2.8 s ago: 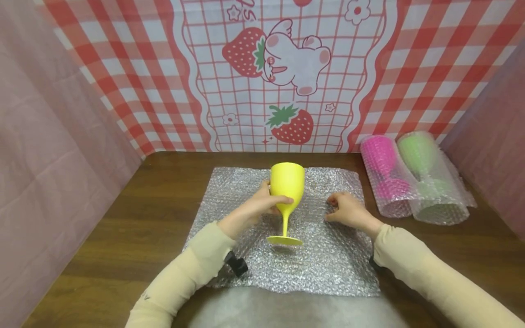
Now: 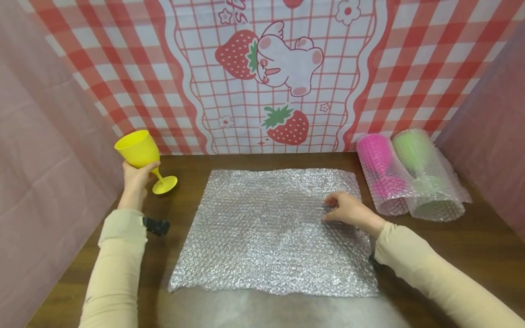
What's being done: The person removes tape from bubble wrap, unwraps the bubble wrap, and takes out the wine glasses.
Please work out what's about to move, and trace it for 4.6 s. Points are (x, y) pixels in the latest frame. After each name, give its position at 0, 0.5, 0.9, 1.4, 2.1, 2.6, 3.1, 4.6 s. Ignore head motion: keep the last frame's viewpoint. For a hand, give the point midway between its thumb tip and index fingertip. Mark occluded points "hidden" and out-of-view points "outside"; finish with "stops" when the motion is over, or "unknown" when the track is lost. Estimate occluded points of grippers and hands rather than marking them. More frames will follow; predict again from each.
left hand: (154, 159) (151, 161) (152, 164) (153, 171) (172, 171) (224, 167) (257, 173) (312, 200)
right hand: (328, 209) (330, 209) (330, 210) (330, 209) (345, 185) (371, 162) (384, 163) (384, 175)

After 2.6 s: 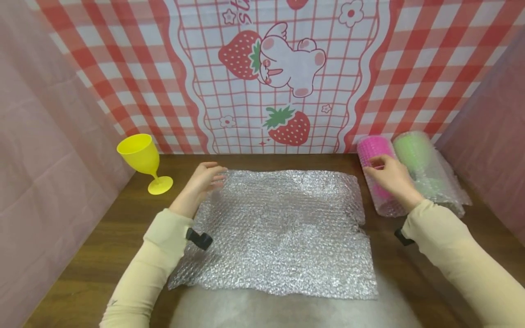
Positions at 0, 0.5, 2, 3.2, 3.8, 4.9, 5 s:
pink plastic wine glass: (379, 162) (379, 162) (381, 165) (356, 164) (331, 166) (309, 166) (309, 166)
clear bubble wrap sheet: (380, 177) (380, 177) (382, 176) (360, 176) (335, 179) (314, 180) (314, 180)
left hand: (226, 166) (259, 173) (313, 200) (320, 192) (312, 181) (302, 171) (301, 171)
right hand: (372, 163) (385, 165) (385, 176) (372, 170) (348, 175) (330, 185) (330, 186)

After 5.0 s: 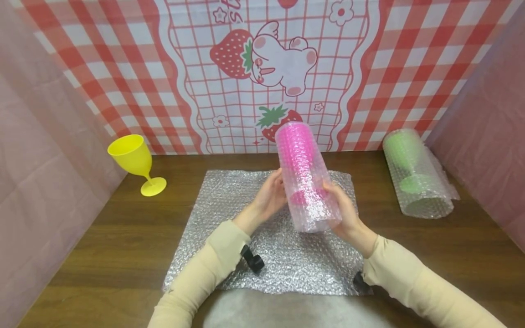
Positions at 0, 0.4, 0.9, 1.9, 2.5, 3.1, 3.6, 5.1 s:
pink plastic wine glass: (302, 164) (296, 165) (290, 167) (298, 185) (291, 208) (296, 204) (290, 203) (286, 201)
clear bubble wrap sheet: (307, 179) (299, 178) (290, 183) (293, 202) (290, 228) (300, 222) (289, 222) (284, 221)
left hand: (295, 169) (290, 171) (285, 172) (287, 179) (280, 188) (285, 186) (282, 184) (272, 179)
right hand: (323, 184) (321, 191) (320, 179) (303, 177) (294, 201) (299, 198) (300, 197) (295, 197)

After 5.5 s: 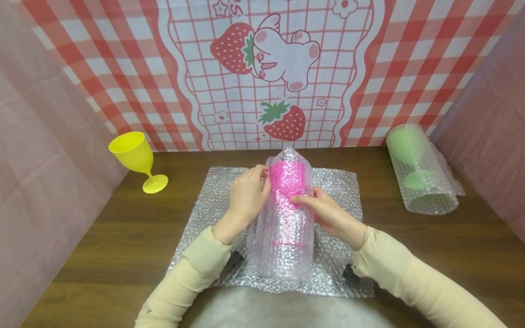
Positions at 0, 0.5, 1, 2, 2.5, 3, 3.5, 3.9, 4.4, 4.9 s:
pink plastic wine glass: (288, 199) (292, 199) (290, 201) (291, 201) (285, 201) (278, 201) (271, 200) (275, 203) stops
left hand: (272, 173) (265, 169) (260, 166) (253, 165) (244, 166) (238, 172) (233, 178) (233, 184) (233, 190) (237, 191)
right hand: (296, 193) (307, 192) (310, 184) (320, 181) (324, 184) (323, 186) (325, 191) (324, 195) (324, 198) (329, 194)

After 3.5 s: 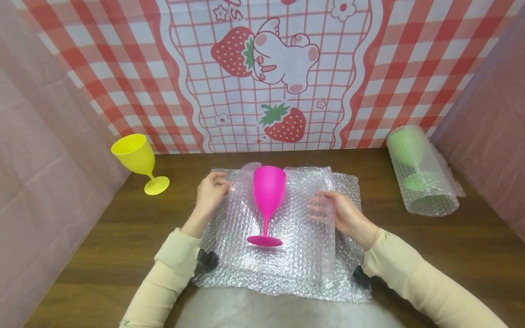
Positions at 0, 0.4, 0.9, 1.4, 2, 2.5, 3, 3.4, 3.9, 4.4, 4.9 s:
clear bubble wrap sheet: (281, 224) (281, 225) (285, 225) (288, 224) (294, 222) stops
left hand: (234, 180) (233, 185) (234, 191) (237, 193) (239, 180) (266, 182) (264, 181) (262, 193) (262, 194) (266, 181) (280, 192)
right hand: (325, 192) (324, 196) (325, 199) (329, 196) (339, 182) (333, 173) (329, 190) (330, 197) stops

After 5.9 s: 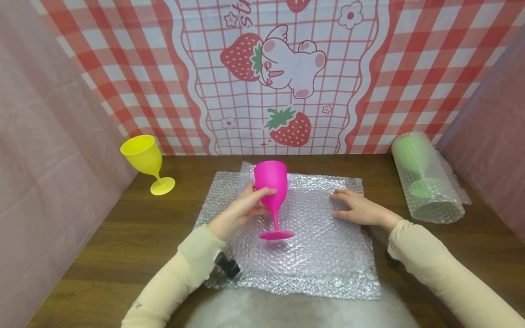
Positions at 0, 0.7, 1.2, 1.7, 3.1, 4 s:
pink plastic wine glass: (272, 195) (225, 158) (186, 156) (151, 174) (134, 183) (134, 183)
left hand: (274, 188) (226, 154) (191, 154) (158, 171) (146, 167) (257, 171)
right hand: (336, 204) (336, 201) (339, 197) (343, 193) (395, 163) (433, 175)

